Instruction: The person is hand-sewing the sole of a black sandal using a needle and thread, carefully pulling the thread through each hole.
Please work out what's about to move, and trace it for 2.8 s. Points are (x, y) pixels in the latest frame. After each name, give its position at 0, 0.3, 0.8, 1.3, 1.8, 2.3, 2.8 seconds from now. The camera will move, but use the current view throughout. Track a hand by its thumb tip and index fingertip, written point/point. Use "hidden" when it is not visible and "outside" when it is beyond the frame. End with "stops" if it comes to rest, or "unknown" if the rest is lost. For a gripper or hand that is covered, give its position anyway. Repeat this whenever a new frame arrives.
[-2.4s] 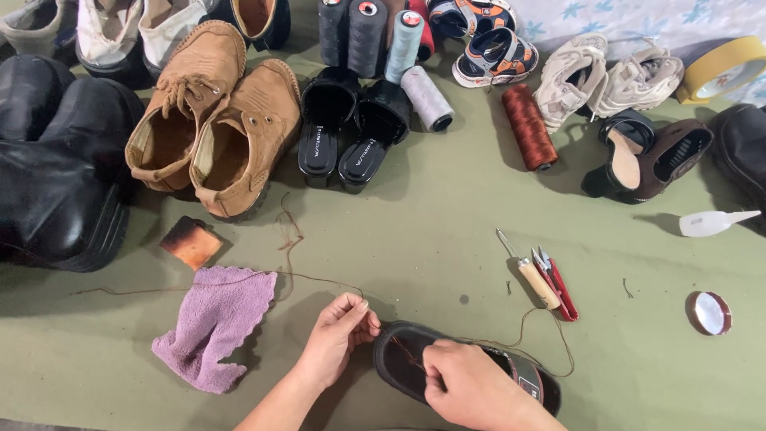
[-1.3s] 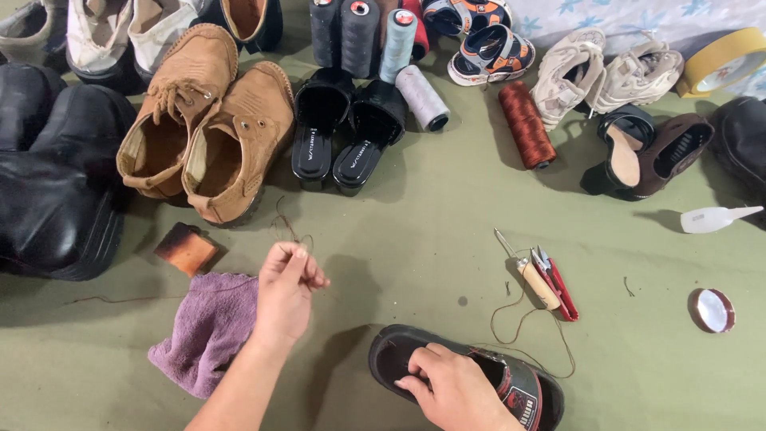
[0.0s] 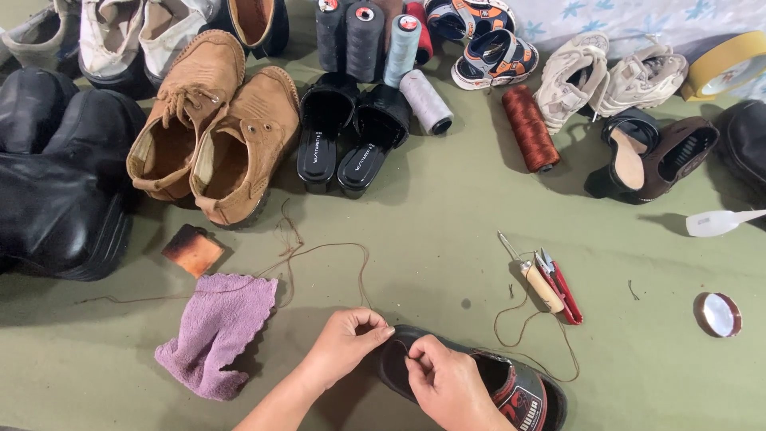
long brown sewing thread: (366, 302) (377, 304) (376, 295) (382, 293) (380, 295) (372, 288) (369, 317)
left hand: (391, 329)/(385, 339) (386, 318)/(381, 332) (385, 304)/(377, 320) (393, 304)/(381, 321) (388, 304)/(381, 320) (383, 299)/(377, 314) (367, 290)/(363, 300)
right hand: (413, 365)/(417, 366) (408, 361)/(414, 368) (404, 382)/(416, 392) (408, 360)/(432, 378) (411, 355)/(425, 373) (411, 357)/(432, 377) (418, 359)/(431, 377)

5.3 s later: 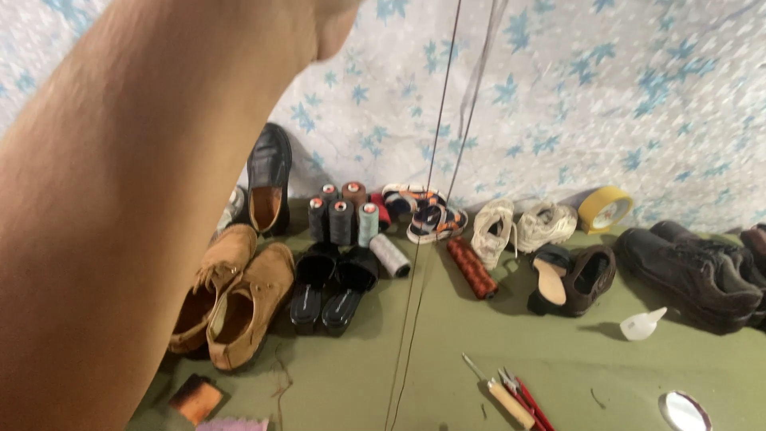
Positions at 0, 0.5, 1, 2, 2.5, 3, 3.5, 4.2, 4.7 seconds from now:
long brown sewing thread: (421, 227) (354, 422) stops
wooden-handled sewing awl: (502, 396) (502, 396) (500, 399) outside outside outside outside outside outside
left hand: (347, 6)/outside (338, 306)/(336, 310) outside outside outside stops

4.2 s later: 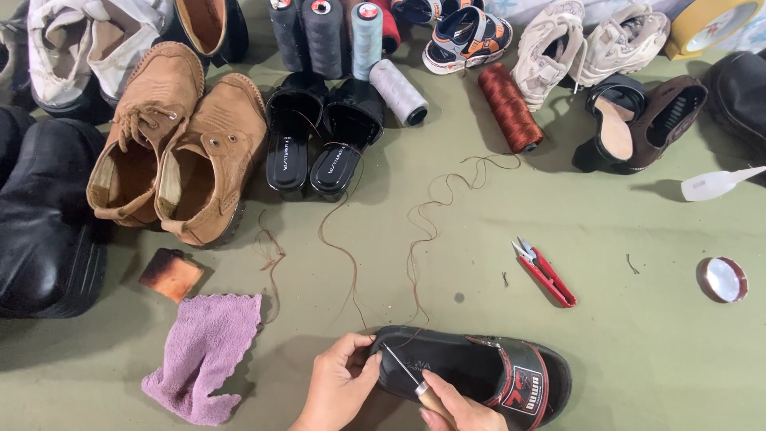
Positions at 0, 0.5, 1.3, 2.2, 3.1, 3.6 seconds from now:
black slide sandal with red-trimmed strap: (472, 376) (472, 376) (470, 370) (467, 360) stops
long brown sewing thread: (354, 291) (354, 291) (354, 291) (354, 291) (353, 308) (353, 306)
wooden-handled sewing awl: (425, 390) (423, 389) (412, 384) (398, 368) (416, 405) (417, 402)
left hand: (378, 357)/(376, 348) (378, 357)/(376, 347) (375, 361)/(374, 347) (371, 362)/(368, 349) (372, 351)/(365, 360) (378, 344)/(368, 354)
right hand: (429, 410)/(429, 372) (427, 408)/(428, 370) (417, 401)/(409, 361) (403, 382)/(393, 353) (426, 418)/(411, 387) (424, 414)/(411, 387)

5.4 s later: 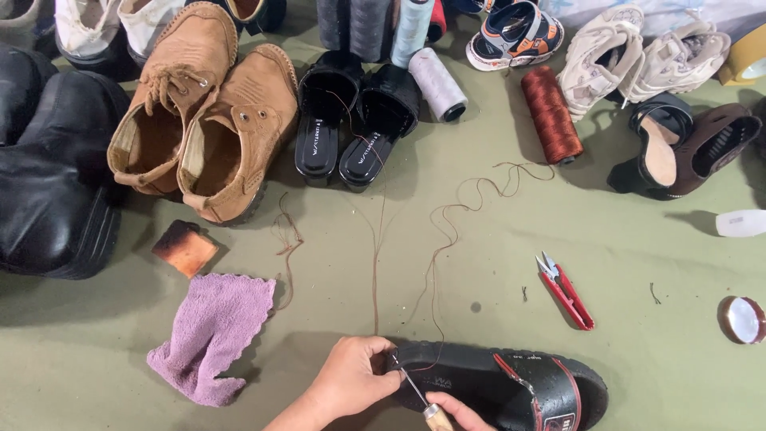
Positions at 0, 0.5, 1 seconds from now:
black slide sandal with red-trimmed strap: (493, 388) (495, 387) (490, 371)
left hand: (399, 373)/(399, 373) (397, 373)/(387, 377) (401, 365)/(394, 354)

